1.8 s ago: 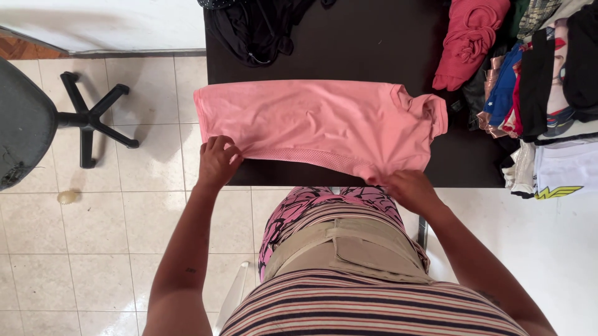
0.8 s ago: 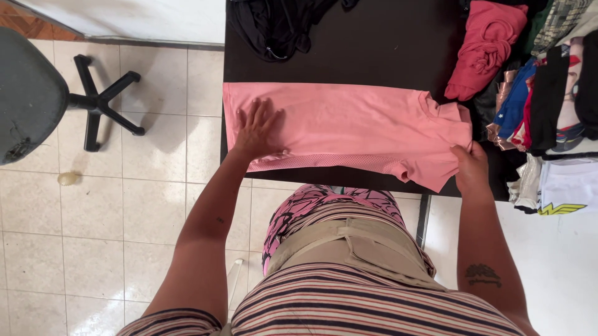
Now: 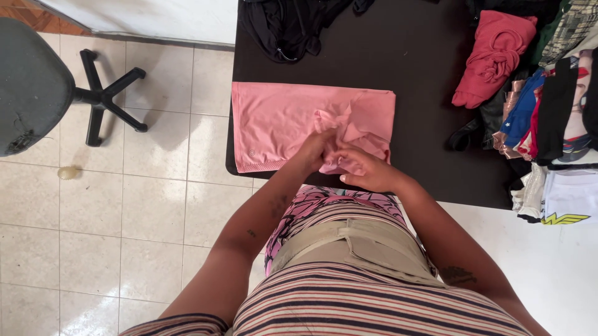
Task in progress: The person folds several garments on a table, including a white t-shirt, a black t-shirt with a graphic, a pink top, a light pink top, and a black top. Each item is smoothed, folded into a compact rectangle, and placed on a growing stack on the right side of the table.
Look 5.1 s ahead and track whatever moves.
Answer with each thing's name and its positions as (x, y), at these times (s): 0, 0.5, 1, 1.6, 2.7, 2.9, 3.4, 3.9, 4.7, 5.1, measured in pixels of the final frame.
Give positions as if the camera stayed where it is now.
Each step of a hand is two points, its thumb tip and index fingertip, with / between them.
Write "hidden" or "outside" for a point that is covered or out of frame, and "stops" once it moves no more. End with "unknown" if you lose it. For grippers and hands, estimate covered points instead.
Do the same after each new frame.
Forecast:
light pink t-shirt: (316, 127) (299, 126) (300, 125) (358, 111) (359, 107) (358, 109) (360, 112) (361, 112) (367, 111) (367, 109)
left hand: (338, 128)/(337, 134) (250, 116)/(256, 121) (268, 130)/(261, 132) (335, 130)/(334, 113) (344, 150)/(340, 137) (334, 147)/(331, 143) (320, 134)/(313, 128) (314, 97)/(311, 91) (316, 79)/(310, 72) (359, 117)/(359, 112)
right hand: (340, 182)/(333, 155) (370, 159)/(369, 145) (356, 124)/(360, 116) (397, 143)/(407, 124) (365, 152)/(364, 141) (371, 150)/(370, 141) (390, 147)/(393, 137) (416, 124)/(419, 125) (421, 120)/(425, 122) (405, 116)/(410, 106)

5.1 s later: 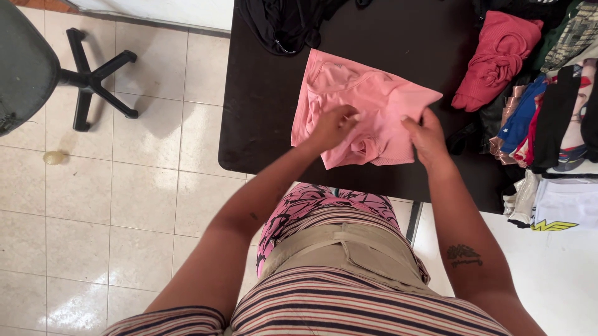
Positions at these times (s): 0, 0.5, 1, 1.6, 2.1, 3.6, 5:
light pink t-shirt: (364, 110) (332, 102) (327, 106) (328, 115) (328, 117) (380, 113) (540, 41)
left hand: (356, 118)/(357, 113) (354, 141)/(342, 109) (307, 133)/(304, 131) (285, 103)/(277, 97) (317, 123)/(285, 122) (369, 120)/(369, 114) (546, 34)/(518, 23)
right hand: (402, 119)/(408, 108) (342, 103)/(347, 96) (349, 90)/(354, 62) (365, 136)/(374, 133) (355, 115)/(367, 110) (401, 123)/(399, 112) (501, 139)/(520, 124)

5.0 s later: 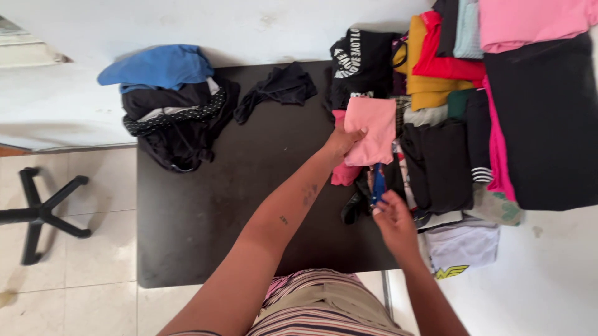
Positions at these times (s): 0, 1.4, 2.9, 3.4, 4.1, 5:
black sports bra top: (280, 88) (280, 88) (280, 220) (279, 230) (278, 220) (289, 219)
left hand: (372, 126)/(357, 117) (223, 230)/(219, 222) (249, 220)/(245, 216) (258, 246)/(259, 240) (237, 236)/(224, 223) (259, 246)/(257, 243)
right hand: (374, 210)/(388, 192) (294, 147)/(294, 122) (294, 206)/(285, 196) (280, 248)/(284, 233) (297, 223)/(297, 224) (278, 254)/(277, 212)

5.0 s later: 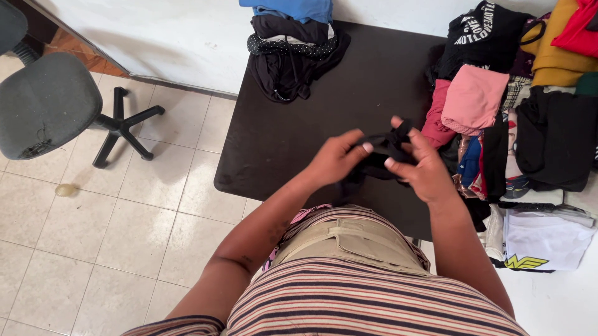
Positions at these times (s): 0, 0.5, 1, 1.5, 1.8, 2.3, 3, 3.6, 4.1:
black sports bra top: (378, 157) (381, 165) (401, 167) (370, 131) (359, 120) (345, 151) (354, 136) (369, 135) (382, 87)
left hand: (371, 149)/(365, 150) (353, 131)/(353, 126) (369, 150)/(376, 146) (306, 92)/(309, 93) (313, 136)/(303, 138) (306, 149)/(303, 137) (305, 134)/(301, 132) (363, 115)/(363, 100) (362, 74)/(361, 64)
right hand: (384, 163)/(398, 122) (416, 157)/(408, 138) (455, 158)/(454, 129) (457, 124)/(459, 118) (435, 157)/(428, 147) (386, 158)/(393, 147) (399, 119)/(402, 118) (376, 121)/(378, 115) (422, 81)/(418, 77)

